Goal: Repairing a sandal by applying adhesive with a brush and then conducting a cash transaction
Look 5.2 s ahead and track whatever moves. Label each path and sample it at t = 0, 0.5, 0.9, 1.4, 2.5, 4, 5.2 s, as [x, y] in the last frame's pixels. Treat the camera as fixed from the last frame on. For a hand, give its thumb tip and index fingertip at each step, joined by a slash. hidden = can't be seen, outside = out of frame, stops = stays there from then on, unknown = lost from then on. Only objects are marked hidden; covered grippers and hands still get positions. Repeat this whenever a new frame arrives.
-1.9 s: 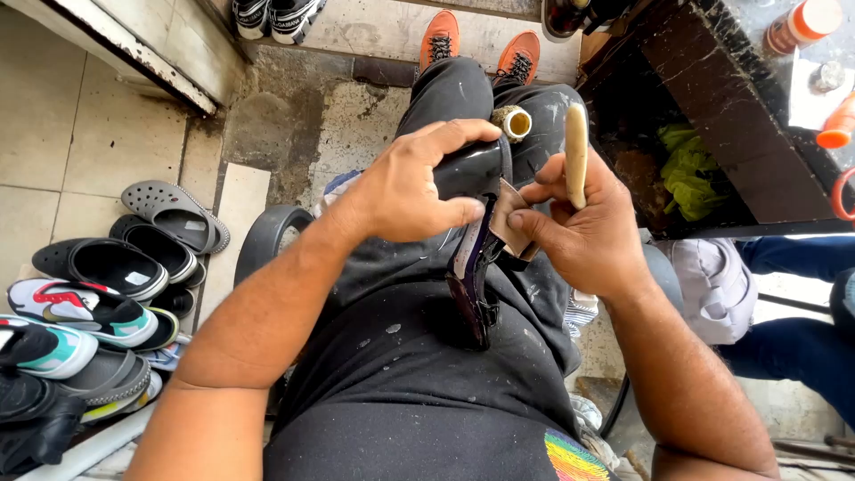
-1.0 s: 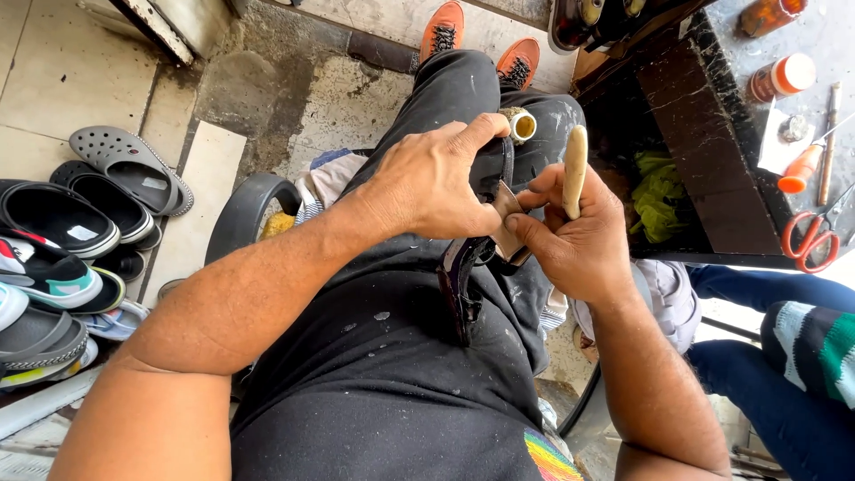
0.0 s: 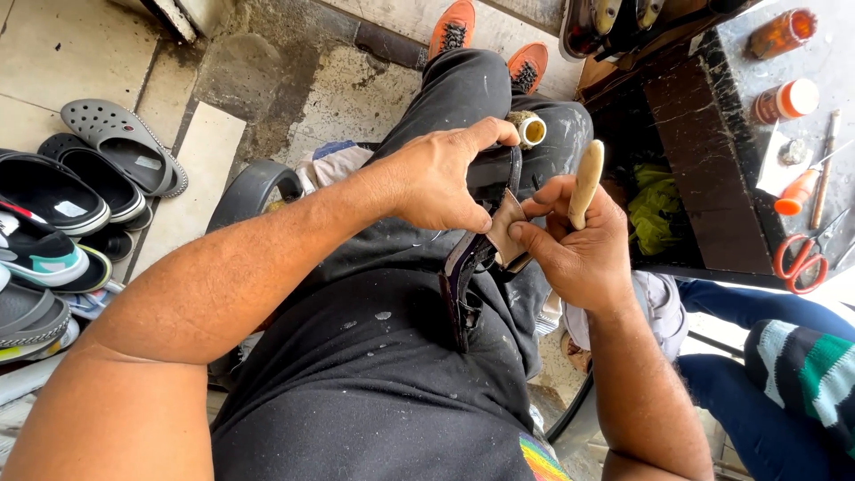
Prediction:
black patent heeled sandal with tan strap: [478, 243] [488, 239] [489, 233] [491, 235] [511, 234] [519, 263] [516, 253]
knife with cream handle: [581, 207] [610, 207] [590, 189] [570, 180] [610, 198] [601, 193] [509, 383]
left hand: [486, 224]/[517, 150] [485, 206]/[537, 144] [488, 189]/[526, 129] [496, 194]/[528, 138] [509, 228]/[514, 156] [597, 182]/[559, 192] [598, 173]/[549, 187]
right hand: [508, 224]/[539, 195] [527, 230]/[557, 201] [527, 209]/[552, 185] [513, 208]/[537, 185] [528, 234]/[559, 190] [520, 245]/[527, 212] [517, 364]/[549, 372]

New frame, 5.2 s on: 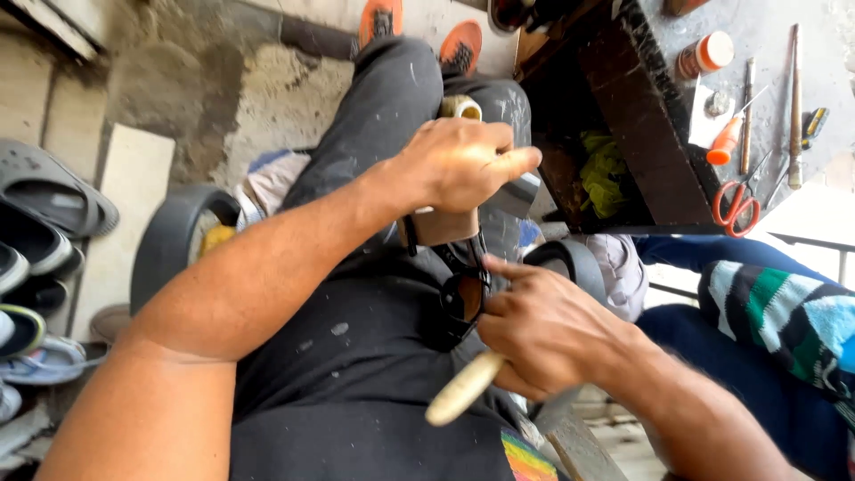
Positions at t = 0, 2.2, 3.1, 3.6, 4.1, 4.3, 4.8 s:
black patent heeled sandal with tan strap: [470, 243] outside stops
black patent heeled sandal with tan strap: hidden outside [409, 126] [366, 160] [372, 151] [381, 148] [385, 156]
knife with cream handle: [478, 377] hidden [514, 109] [473, 175] [467, 173] [472, 170] [486, 172]
left hand: [535, 154]/[491, 173] outside [347, 129]/[378, 130] [328, 173]/[316, 139] [335, 184]/[324, 139] [342, 189]/[331, 143] [348, 195]/[345, 151]
right hand: [483, 357]/[515, 359] [568, 230]/[545, 233] [439, 166]/[474, 96] [459, 201]/[458, 128] [466, 185]/[450, 131] [476, 178]/[459, 126] [495, 177]/[475, 126]

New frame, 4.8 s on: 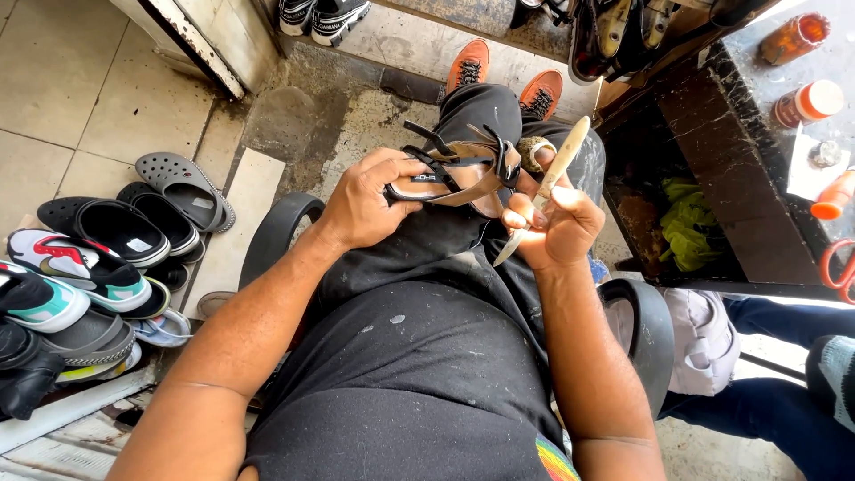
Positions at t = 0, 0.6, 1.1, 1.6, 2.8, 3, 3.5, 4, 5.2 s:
black patent heeled sandal with tan strap: [457, 174] [453, 160] [466, 156] [461, 160] [436, 180] [429, 180] [458, 164] [443, 189] [454, 198]
knife with cream handle: [545, 187] [538, 171] [537, 157] [521, 266] [512, 289] stops
left hand: [420, 207]/[423, 168] [417, 192]/[417, 151] [436, 197]/[422, 155] [421, 172]/[400, 142] [432, 234]/[395, 164] [426, 200]/[402, 156] [501, 217]/[441, 204] [453, 97]/[483, 161] [518, 135]/[558, 182]
right hand: [558, 200]/[542, 152] [564, 169]/[538, 136] [566, 128]/[524, 123] [513, 292]/[522, 262] [453, 185]/[494, 132] [473, 174]/[486, 132] [532, 143]/[496, 134] [546, 139]/[509, 136] [574, 156]/[548, 141]

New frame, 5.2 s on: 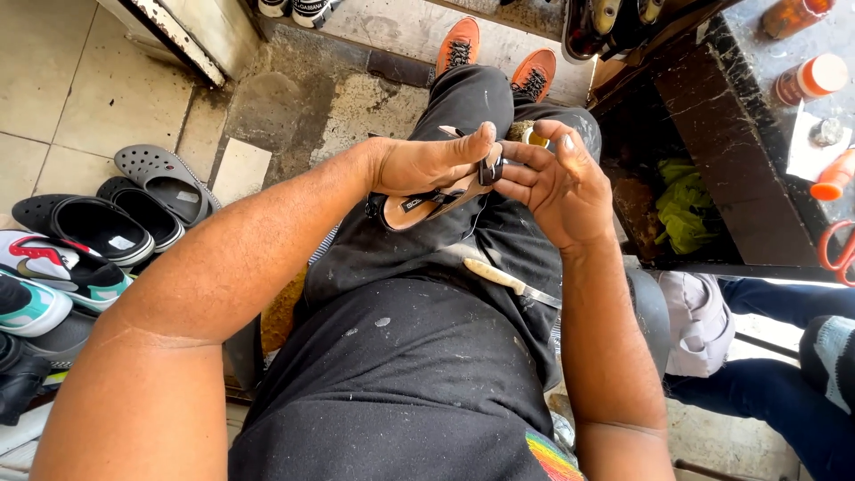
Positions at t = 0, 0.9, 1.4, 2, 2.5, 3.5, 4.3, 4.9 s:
black patent heeled sandal with tan strap: [444, 190] [454, 183] [476, 170] [469, 183] [466, 172] [456, 170] [449, 191] [448, 203]
left hand: [509, 125]/[553, 172] [506, 92]/[502, 194] [529, 224]/[488, 229] [477, 313]/[460, 230] [495, 250]/[476, 191] [502, 266]/[464, 198] [461, 198]/[474, 143] [461, 203]/[484, 153]
right hand: [569, 142]/[542, 126] [503, 183]/[541, 131] [464, 205]/[508, 149] [453, 233]/[505, 192] [476, 210]/[521, 155] [473, 172]/[495, 130] [480, 191]/[500, 147] [474, 196]/[501, 163]

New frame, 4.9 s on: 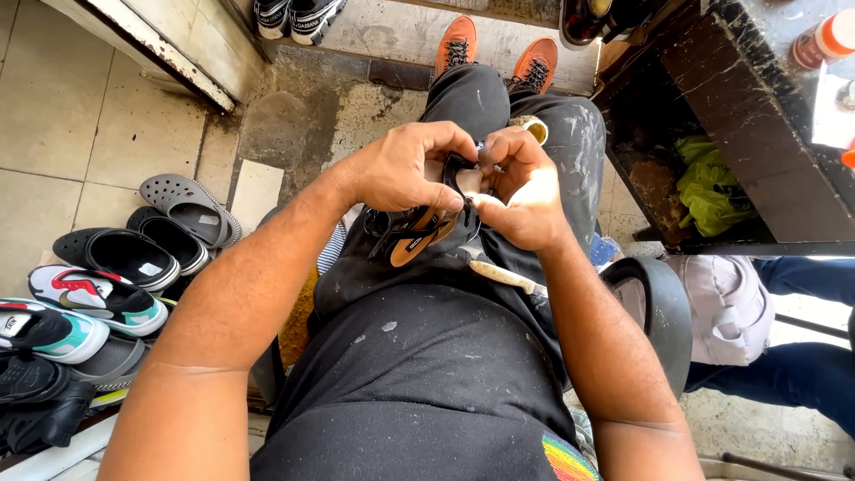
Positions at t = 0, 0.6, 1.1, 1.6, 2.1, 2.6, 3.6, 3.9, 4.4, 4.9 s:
black patent heeled sandal with tan strap: [444, 207] [440, 211] [440, 208] [436, 206] [431, 189] [428, 185] [433, 191] [444, 191] [432, 190] [436, 187]
left hand: [456, 206]/[475, 154] [446, 215]/[459, 141] [445, 213]/[463, 147] [446, 186]/[466, 150] [453, 175]/[465, 149] [452, 172]/[464, 152] [459, 198]/[467, 151] [467, 221]/[467, 169] [461, 191]/[461, 153] [455, 202]/[454, 160]
right hand: [469, 198]/[493, 163] [462, 209]/[485, 173] [475, 211]/[495, 166] [487, 176]/[503, 174] [488, 157]/[503, 155] [507, 138]/[523, 135] [483, 171]/[510, 121] [492, 203]/[517, 161] [500, 173]/[528, 129] [488, 183]/[504, 145]

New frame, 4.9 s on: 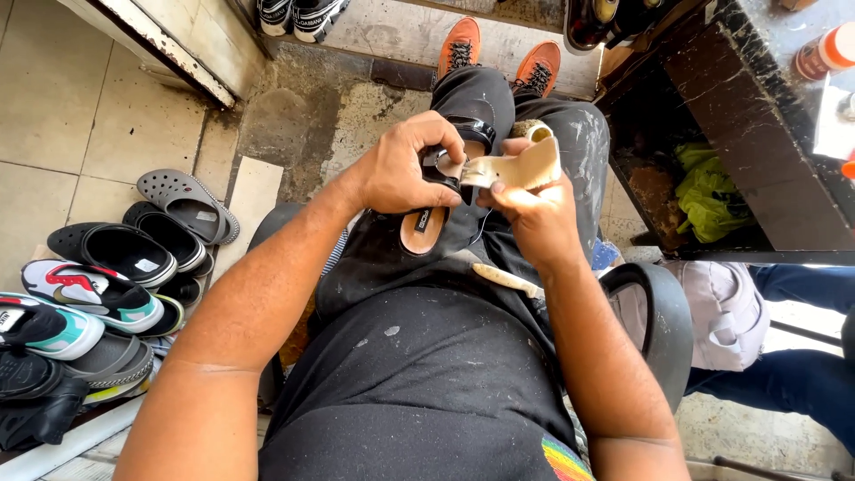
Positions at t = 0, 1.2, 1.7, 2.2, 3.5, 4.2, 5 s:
black patent heeled sandal with tan strap: [441, 187] [444, 187] [446, 188] [441, 183] [436, 184] [445, 178] [476, 213]
left hand: [460, 202]/[460, 160] [474, 195]/[476, 166] [476, 199]/[480, 173] [457, 183]/[452, 122] [422, 164]/[435, 105] [465, 152]/[435, 128] [488, 236]/[492, 171]
right hand: [493, 184]/[510, 145] [506, 179]/[530, 151] [505, 173]/[521, 146] [469, 175]/[498, 142] [460, 203]/[482, 156] [469, 197]/[498, 145] [510, 200]/[520, 189]

